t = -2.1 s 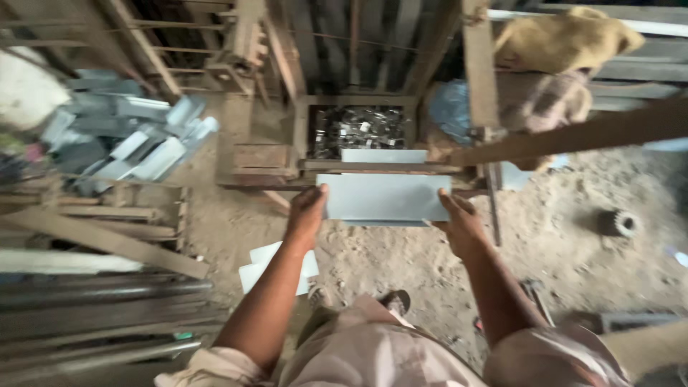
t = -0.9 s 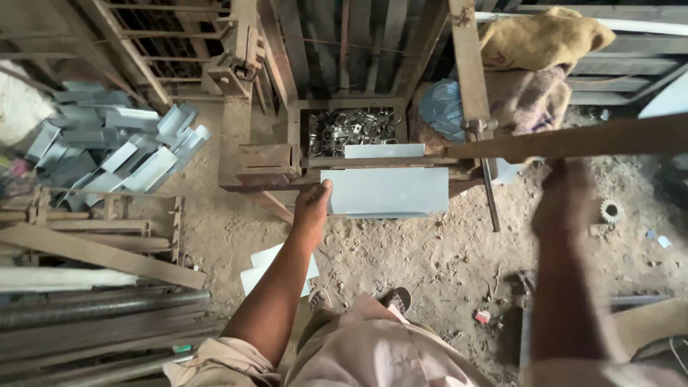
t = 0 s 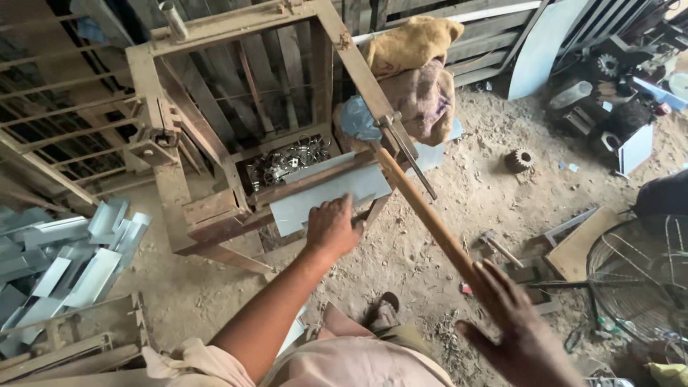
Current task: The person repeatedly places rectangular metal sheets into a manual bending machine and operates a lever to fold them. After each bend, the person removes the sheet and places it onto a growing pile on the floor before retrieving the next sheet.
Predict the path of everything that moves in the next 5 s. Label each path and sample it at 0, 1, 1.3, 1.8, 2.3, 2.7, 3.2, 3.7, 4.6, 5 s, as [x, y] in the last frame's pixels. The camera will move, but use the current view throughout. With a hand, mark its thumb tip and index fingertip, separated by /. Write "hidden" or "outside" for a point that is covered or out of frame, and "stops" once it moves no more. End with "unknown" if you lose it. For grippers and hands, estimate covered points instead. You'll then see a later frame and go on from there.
notched grey metal sheet: [328, 197] [335, 156] [337, 160] [351, 203] [327, 191] [332, 200] [328, 194] [323, 189] [328, 196] [286, 247]
long rusty bending machine lever: [435, 226] [379, 42] stops
left hand: [362, 218]/[348, 188] [359, 162]/[324, 130] [362, 168]/[333, 137] [362, 224]/[348, 187] [294, 230]/[304, 234] [323, 214]/[324, 212] [315, 197]/[313, 204] [311, 199]/[323, 200] [316, 197]/[311, 202] [273, 265]/[279, 254]
right hand: [475, 322]/[485, 273] [401, 127]/[400, 123] [369, 154]/[371, 143] [379, 236]/[366, 220] [339, 255]/[314, 248] [394, 197]/[395, 180] [417, 172]/[419, 158] [437, 193]/[432, 192] [421, 172]/[422, 166] [404, 173]/[419, 150]

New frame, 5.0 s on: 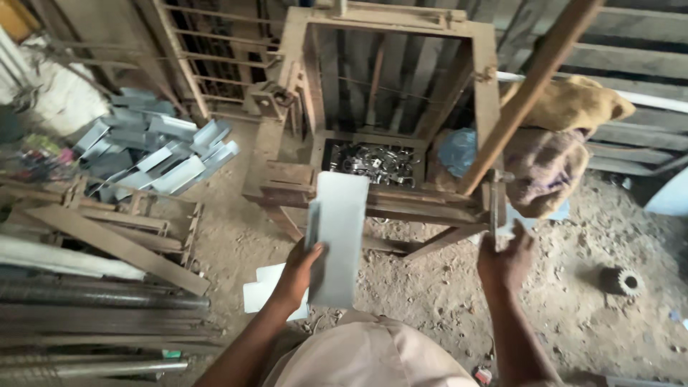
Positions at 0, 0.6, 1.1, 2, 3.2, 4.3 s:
notched grey metal sheet: [337, 239] [253, 282] [136, 181] hidden hidden hidden
left hand: [317, 249]/[327, 241] [255, 284]/[259, 291] [128, 183]/[140, 191] [235, 291]/[227, 285] [318, 172]/[308, 160] [302, 181]/[314, 176]
right hand: [484, 233]/[514, 219] [394, 151]/[399, 148] [405, 152]/[406, 154] [393, 155]/[407, 164] [417, 158]/[425, 171] [419, 161]/[424, 169]

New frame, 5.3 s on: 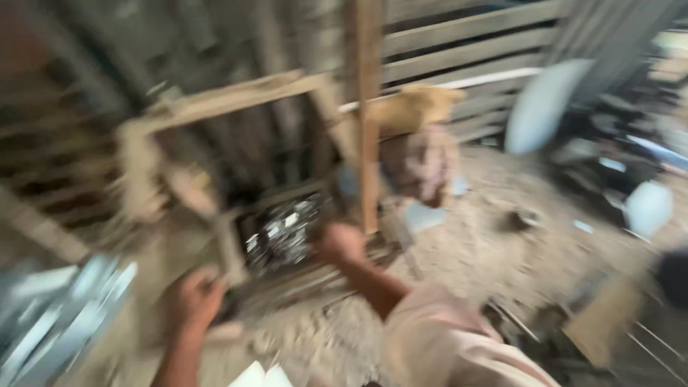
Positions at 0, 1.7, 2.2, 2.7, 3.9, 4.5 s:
notched grey metal sheet: [263, 377] [263, 377] outside outside [352, 306] [340, 290]
left hand: [220, 280]/[210, 277] outside outside outside [288, 317]/[293, 315] [280, 317]/[283, 318]

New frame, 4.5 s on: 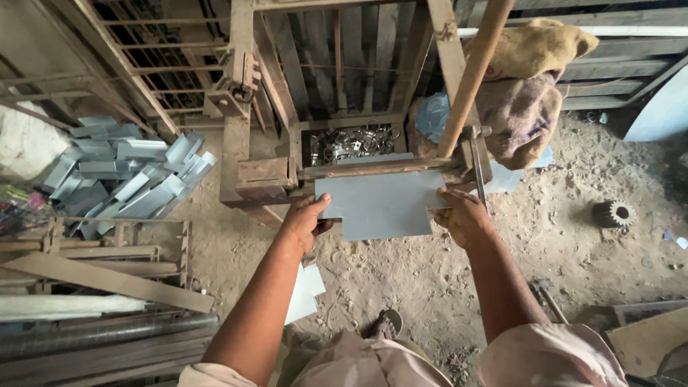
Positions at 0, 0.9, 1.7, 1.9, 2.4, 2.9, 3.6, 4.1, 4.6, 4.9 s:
notched grey metal sheet: [381, 201] [377, 200] [379, 200] [378, 200] [374, 200] [364, 192] [369, 197] [368, 190] [374, 150] [379, 152]
long rusty bending machine lever: [477, 59] [477, 59] [477, 59] [477, 59] [477, 59] [478, 151] [479, 298] [494, 278] [480, 42] [469, 67]
left hand: [328, 197]/[329, 200] [321, 194]/[326, 198] [322, 194]/[326, 197] [321, 194]/[326, 196] [318, 196]/[318, 197] [375, 254]/[373, 218] [381, 251]/[377, 214] [385, 240]/[378, 202] [393, 152]/[378, 125] [401, 145]/[385, 125]
right hand: [441, 190]/[437, 191] [430, 184]/[423, 187] [430, 184]/[425, 186] [430, 185]/[431, 187] [435, 189]/[439, 189] unknown

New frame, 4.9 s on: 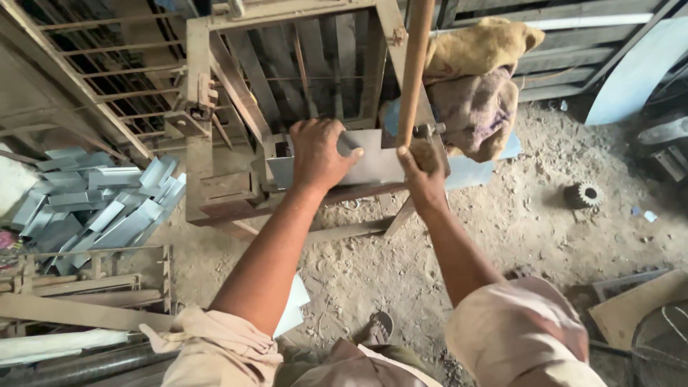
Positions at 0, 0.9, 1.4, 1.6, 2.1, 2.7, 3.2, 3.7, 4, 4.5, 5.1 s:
notched grey metal sheet: [344, 161] [319, 211] [311, 204] [309, 203] [342, 230] [357, 209] [357, 205] stops
left hand: [361, 153]/[343, 135] [293, 248]/[262, 221] [324, 251]/[314, 235] [301, 254]/[293, 238] [291, 235]/[293, 229] [304, 204]/[306, 201] [307, 204]/[307, 205] [302, 204]/[304, 203] [299, 205]/[303, 206] stops
right hand: [400, 149]/[407, 148] [350, 247]/[334, 238] [356, 263]/[353, 246] [398, 234]/[403, 219] [409, 243]/[404, 245] [412, 210]/[411, 213] [415, 200]/[414, 202] [405, 188]/[407, 187] [403, 189]/[405, 192] [402, 187]/[401, 189] [403, 187]/[409, 189]

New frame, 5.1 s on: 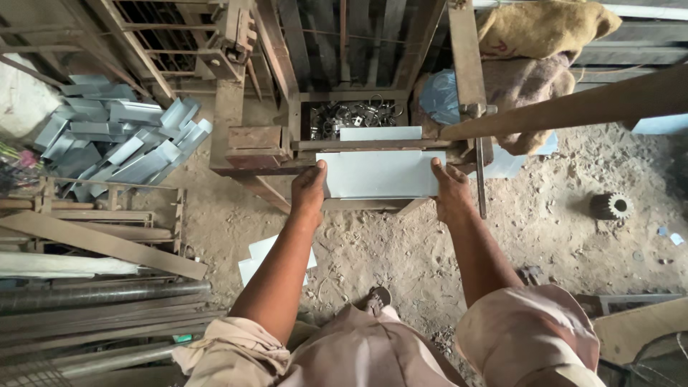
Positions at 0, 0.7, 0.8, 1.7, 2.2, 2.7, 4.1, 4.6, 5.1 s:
notched grey metal sheet: [381, 170] [374, 162] [371, 160] [384, 148] [392, 115] [391, 119] [370, 166] [363, 158] [363, 155]
long rusty bending machine lever: [570, 108] [579, 92] [563, 119] [486, 242] [497, 7] stops
metal-handled hammer: [479, 160] [479, 160] [479, 160] [479, 160] [479, 160] [479, 160] [482, 151] [532, 127] [429, 176]
left hand: [324, 164]/[328, 169] [349, 169]/[338, 156] [378, 179]/[370, 162] [411, 177]/[397, 153] [419, 84]/[397, 89] [423, 86]/[404, 89] [358, 169]/[360, 172] [346, 162]/[359, 166] [347, 163]/[360, 167]
right hand: [436, 162]/[440, 166] outside unknown

